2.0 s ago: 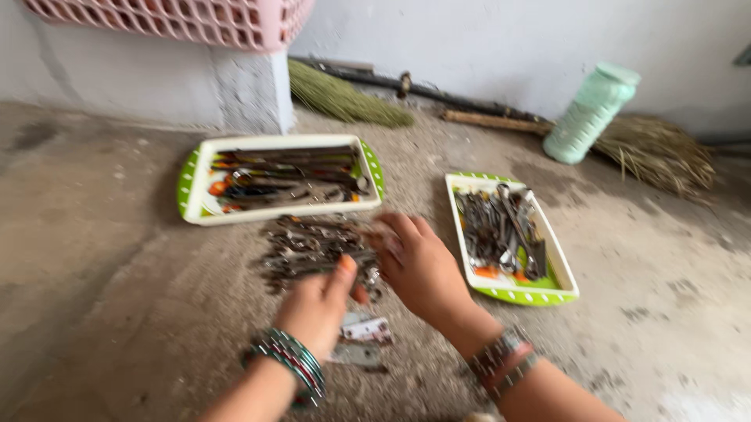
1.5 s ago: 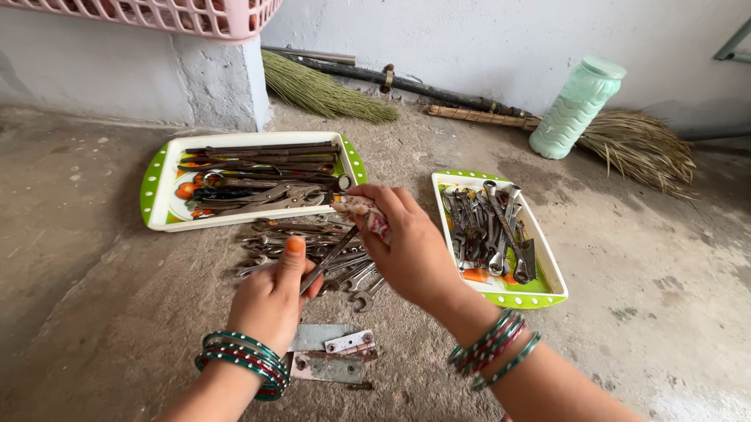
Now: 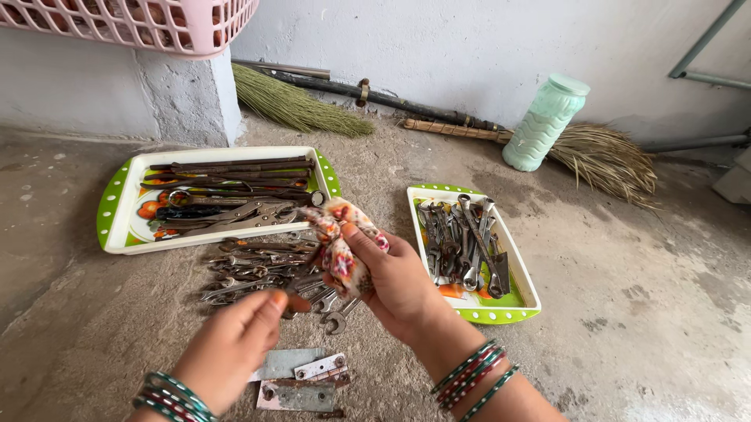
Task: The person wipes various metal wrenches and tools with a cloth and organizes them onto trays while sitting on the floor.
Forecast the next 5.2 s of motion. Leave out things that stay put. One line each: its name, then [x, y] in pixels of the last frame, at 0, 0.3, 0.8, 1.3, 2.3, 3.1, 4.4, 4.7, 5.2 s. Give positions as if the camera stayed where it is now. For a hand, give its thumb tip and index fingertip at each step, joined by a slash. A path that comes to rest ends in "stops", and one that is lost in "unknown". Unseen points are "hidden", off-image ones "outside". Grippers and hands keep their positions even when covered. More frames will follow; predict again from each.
floral patterned cloth: [345, 244] [321, 260] [348, 245] [324, 254] [328, 266] [349, 265] [344, 247] [344, 349] [344, 349]
long ring wrench: hidden [276, 274] [297, 249] [290, 266] [273, 308] [310, 260] [284, 259] [292, 279] [470, 213]
left hand: [282, 301]/[289, 327] [252, 284]/[236, 318] [271, 284]/[274, 284] [280, 269]/[271, 318] [201, 265]/[298, 296] [286, 308]/[301, 293] [252, 289]/[257, 292] [264, 288]/[262, 281] [425, 228]/[410, 181]
right hand: [351, 230]/[333, 230] [332, 273]/[325, 233] [330, 238]/[336, 207] [298, 266]/[294, 236] [296, 285]/[297, 248] [311, 253]/[306, 240] [307, 271]/[333, 226] [335, 278]/[320, 268] [473, 238]/[480, 236]

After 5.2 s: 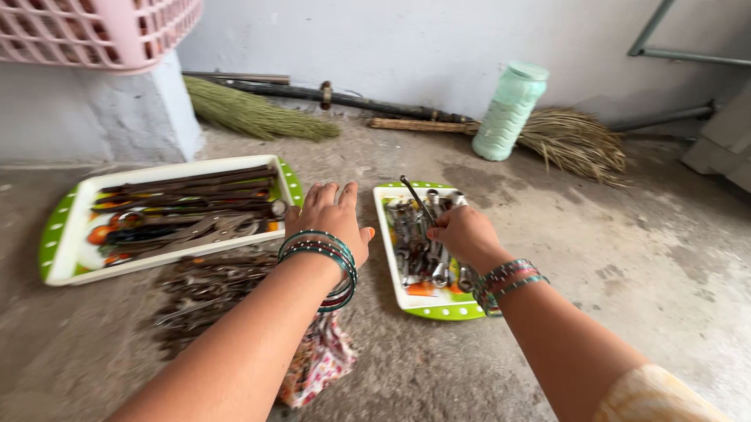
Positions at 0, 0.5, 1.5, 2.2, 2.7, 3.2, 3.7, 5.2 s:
floral patterned cloth: [319, 358] [319, 358] [319, 358] [284, 308] [275, 313] [276, 300] [304, 269] [221, 305]
long ring wrench: [425, 210] [438, 230] hidden hidden hidden hidden hidden hidden
left hand: [367, 231]/[349, 183] [367, 249]/[348, 212] [158, 331]/[131, 296] [179, 322]/[165, 296] [182, 321]/[169, 295] [178, 286]/[198, 317] [175, 298]/[196, 299] [213, 319]/[224, 289]
right hand: [429, 235]/[437, 232] [437, 222]/[437, 218] [248, 332]/[276, 299] [246, 301]/[238, 289] [243, 308]/[236, 296] [222, 266]/[221, 242] [264, 232]/[270, 214] [200, 309]/[188, 270]

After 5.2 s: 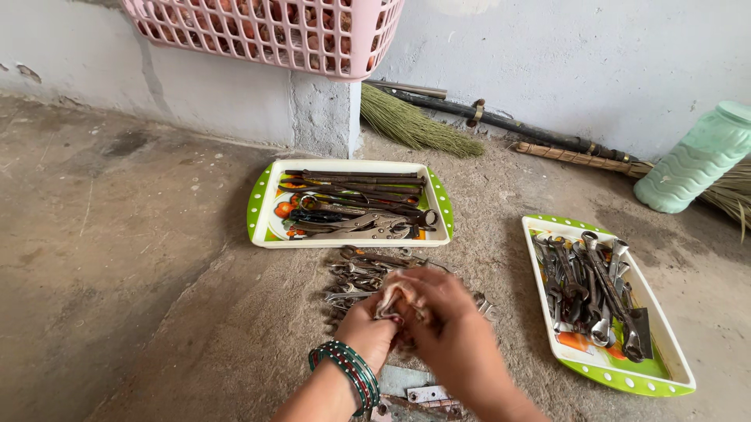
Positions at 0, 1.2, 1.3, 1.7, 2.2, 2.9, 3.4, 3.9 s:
floral patterned cloth: [401, 302] [457, 271] [470, 275] [425, 295] [447, 296] [468, 263] [421, 296] [433, 300]
dark flat metal tool: hidden [427, 286] [437, 281] [399, 301] [396, 294] [393, 285] [399, 304] [404, 300]
left hand: [403, 315]/[409, 289] [421, 300]/[432, 279] [421, 290]/[432, 279] [387, 281]/[398, 293] [410, 270]/[407, 300] [368, 276]/[379, 313] [382, 288]/[398, 322] [381, 289]/[390, 326]
right hand: [423, 309]/[417, 271] [465, 282]/[453, 244] [471, 278]/[459, 243] [407, 324]/[400, 274] [438, 315]/[424, 272] [489, 255]/[473, 258] [423, 311]/[424, 263] [433, 302]/[430, 265]

